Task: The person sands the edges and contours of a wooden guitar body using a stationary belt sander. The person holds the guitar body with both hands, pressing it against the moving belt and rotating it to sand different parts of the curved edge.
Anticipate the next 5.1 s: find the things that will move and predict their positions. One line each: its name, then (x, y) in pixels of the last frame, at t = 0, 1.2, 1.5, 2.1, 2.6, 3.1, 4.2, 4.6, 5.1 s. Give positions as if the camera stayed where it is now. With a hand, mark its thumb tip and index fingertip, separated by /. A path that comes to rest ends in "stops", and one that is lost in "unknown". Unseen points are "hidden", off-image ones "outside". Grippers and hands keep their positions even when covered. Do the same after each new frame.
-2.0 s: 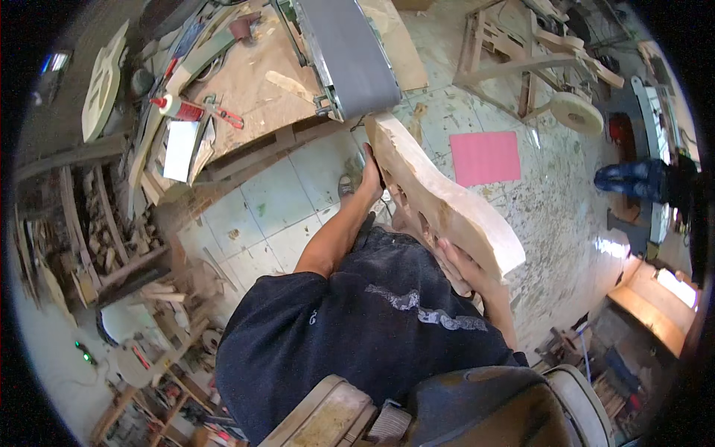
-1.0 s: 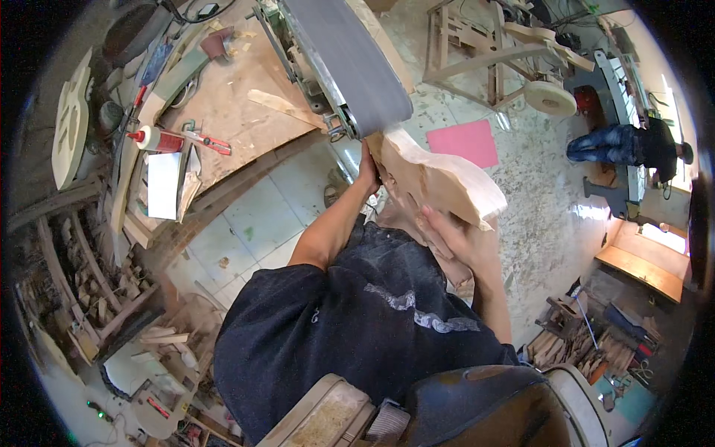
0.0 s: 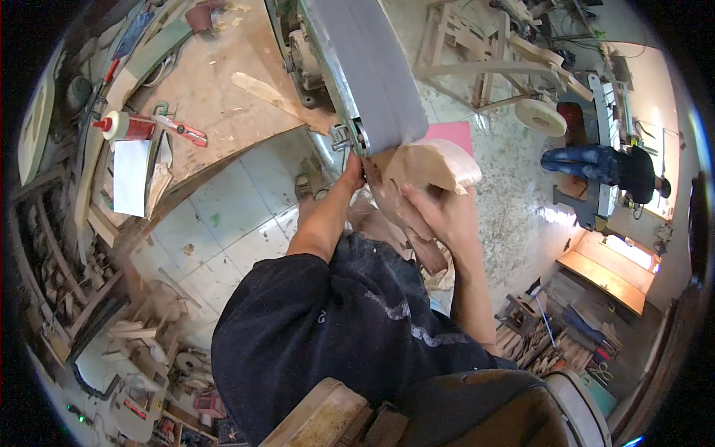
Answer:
unfinished wooden guitar body: (411, 188) (398, 199) (393, 201) (399, 217) (425, 227) (421, 212) (413, 186) (421, 193) (411, 184)
left hand: (360, 141)/(377, 147) (360, 160)/(380, 166) (354, 167)/(373, 174) (338, 162)/(357, 162) (355, 142)/(373, 141) (351, 133)/(374, 135) (354, 126)/(377, 135) (359, 131)/(380, 140) (356, 132)/(378, 140)
right hand: (409, 189)/(424, 162) (394, 185)/(403, 173) (386, 182)/(403, 182) (412, 227)/(421, 209) (432, 267)/(448, 244) (422, 253)/(437, 232) (418, 206)/(435, 181) (429, 212)/(447, 191) (416, 205)/(435, 181)

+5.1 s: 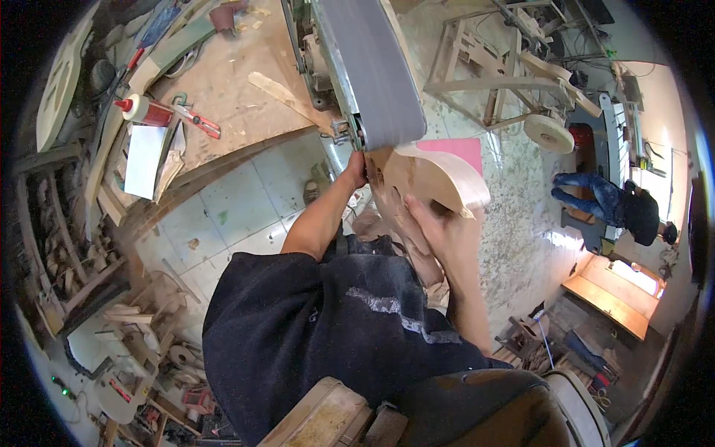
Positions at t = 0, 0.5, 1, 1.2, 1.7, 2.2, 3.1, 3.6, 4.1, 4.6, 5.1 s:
unfinished wooden guitar body: (413, 190) (412, 198) (408, 207) (402, 210) (393, 220) (387, 216) (454, 204) (451, 203) (428, 229) (410, 242) (411, 228)
left hand: (364, 139)/(385, 149) (364, 143)/(380, 153) (370, 158)/(387, 168) (369, 162)/(389, 173) (365, 190)/(388, 199) (349, 193)/(373, 202) (422, 225)/(414, 206) (432, 230)/(431, 209) (362, 176)/(365, 179) (371, 170)/(366, 154) (362, 155)/(366, 145)
right hand: (411, 203)/(432, 181) (405, 189)/(422, 169) (405, 189)/(419, 175) (400, 190)/(417, 188) (392, 184)/(412, 183) (400, 193)/(418, 186) (490, 207)/(484, 200) (431, 216)/(443, 202) (426, 283)/(448, 245) (423, 324)/(450, 264) (417, 308)/(453, 238)

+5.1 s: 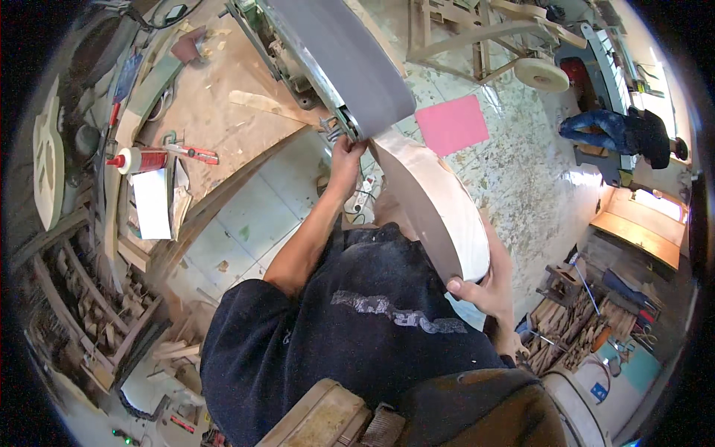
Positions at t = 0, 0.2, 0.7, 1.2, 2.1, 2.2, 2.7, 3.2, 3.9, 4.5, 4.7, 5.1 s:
unfinished wooden guitar body: (427, 203) (426, 200) (421, 197) (417, 194) (411, 196) (412, 198) (408, 192) (419, 191) (404, 192) (406, 193) (423, 207) (458, 221)
left hand: (364, 141)/(365, 131) (363, 143)/(369, 135) (359, 154)/(359, 140) (363, 151)/(365, 146) (373, 167)/(381, 167) (374, 169)/(382, 170) (369, 153)/(377, 152) (365, 142)/(365, 144) (364, 161)/(366, 163) (365, 168)/(355, 159) (387, 183)/(375, 145) (441, 168)/(457, 196)
right hand: (447, 283)/(469, 206) (443, 270)/(462, 192) (440, 236)/(451, 174) (426, 210)/(436, 161) (396, 172)/(406, 145) (391, 169)/(404, 147) (408, 199)/(420, 155) (434, 218)/(445, 162) (397, 177)/(407, 146) (395, 172)/(399, 153) (431, 207)/(427, 169) (464, 290)/(484, 235)

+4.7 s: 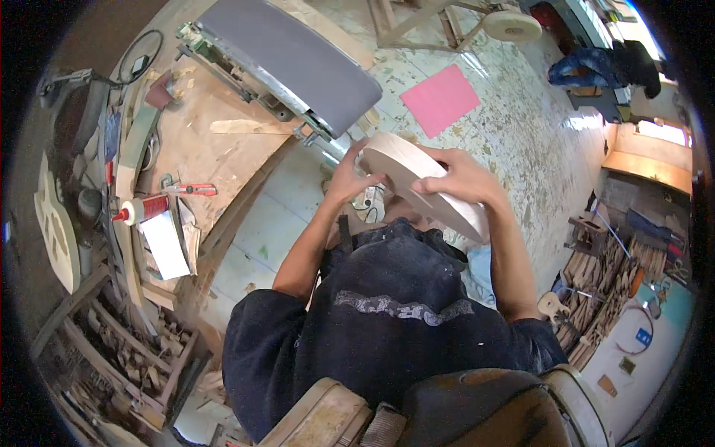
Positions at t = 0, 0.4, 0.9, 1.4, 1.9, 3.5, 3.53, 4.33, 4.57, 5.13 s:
unfinished wooden guitar body: (419, 188) (455, 193) (534, 133) outside outside outside outside outside outside outside
left hand: (380, 172)/(359, 139) (425, 144)/(451, 168) (493, 100)/(511, 103) outside outside outside outside unknown
right hand: (421, 186)/(410, 149) (476, 263)/(483, 202) (566, 209)/(589, 200) (471, 114)/(496, 88) (349, 89)/(387, 65) unknown

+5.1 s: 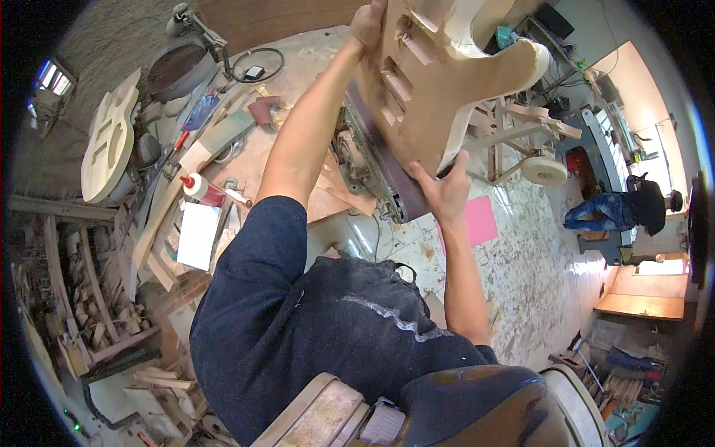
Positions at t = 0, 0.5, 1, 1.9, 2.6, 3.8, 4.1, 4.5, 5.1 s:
unfinished wooden guitar body: (436, 73) (442, 84) (429, 79) (517, 103) (534, 126) (462, 209) (462, 209) (479, 223) (501, 221)
left hand: outside/(404, 9) (387, 0)/(411, 20) (365, 20)/(400, 27) (477, 61)/(499, 85) (552, 26)/(537, 7) (491, 230)/(514, 203) (511, 223)/(517, 168) (542, 244)/(529, 179) (545, 119)/(506, 99)
right hand: (416, 164)/(449, 157) (425, 175)/(460, 165) (460, 143)/(489, 113) (610, 71)/(587, 73) (639, 278)/(611, 192) (411, 238)/(422, 221) (414, 240)/(427, 222) (429, 274)/(446, 255) (473, 311)/(493, 289)

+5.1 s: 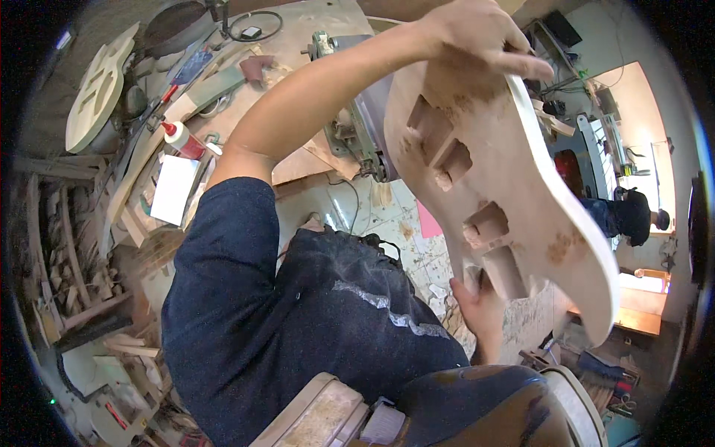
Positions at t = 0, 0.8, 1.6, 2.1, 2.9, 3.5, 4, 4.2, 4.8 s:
unfinished wooden guitar body: (492, 184) (477, 94) (458, 69) (456, 66) (444, 59) (528, 133) (511, 264) (470, 277) (432, 260)
left hand: (543, 81)/(506, 62) outside/(420, 20) (387, 25)/(406, 42) outside/(433, 27) (381, 15)/(419, 27) (472, 61)/(502, 76) (457, 202)/(449, 208) (427, 226)/(421, 220) (389, 218)/(391, 210)
right hand: (454, 283)/(477, 264) (537, 221)/(551, 189) (545, 2)/(544, 5) outside outside (525, 233)/(544, 215) (517, 317)/(537, 320) (483, 324)/(505, 321) (446, 305)/(477, 294)

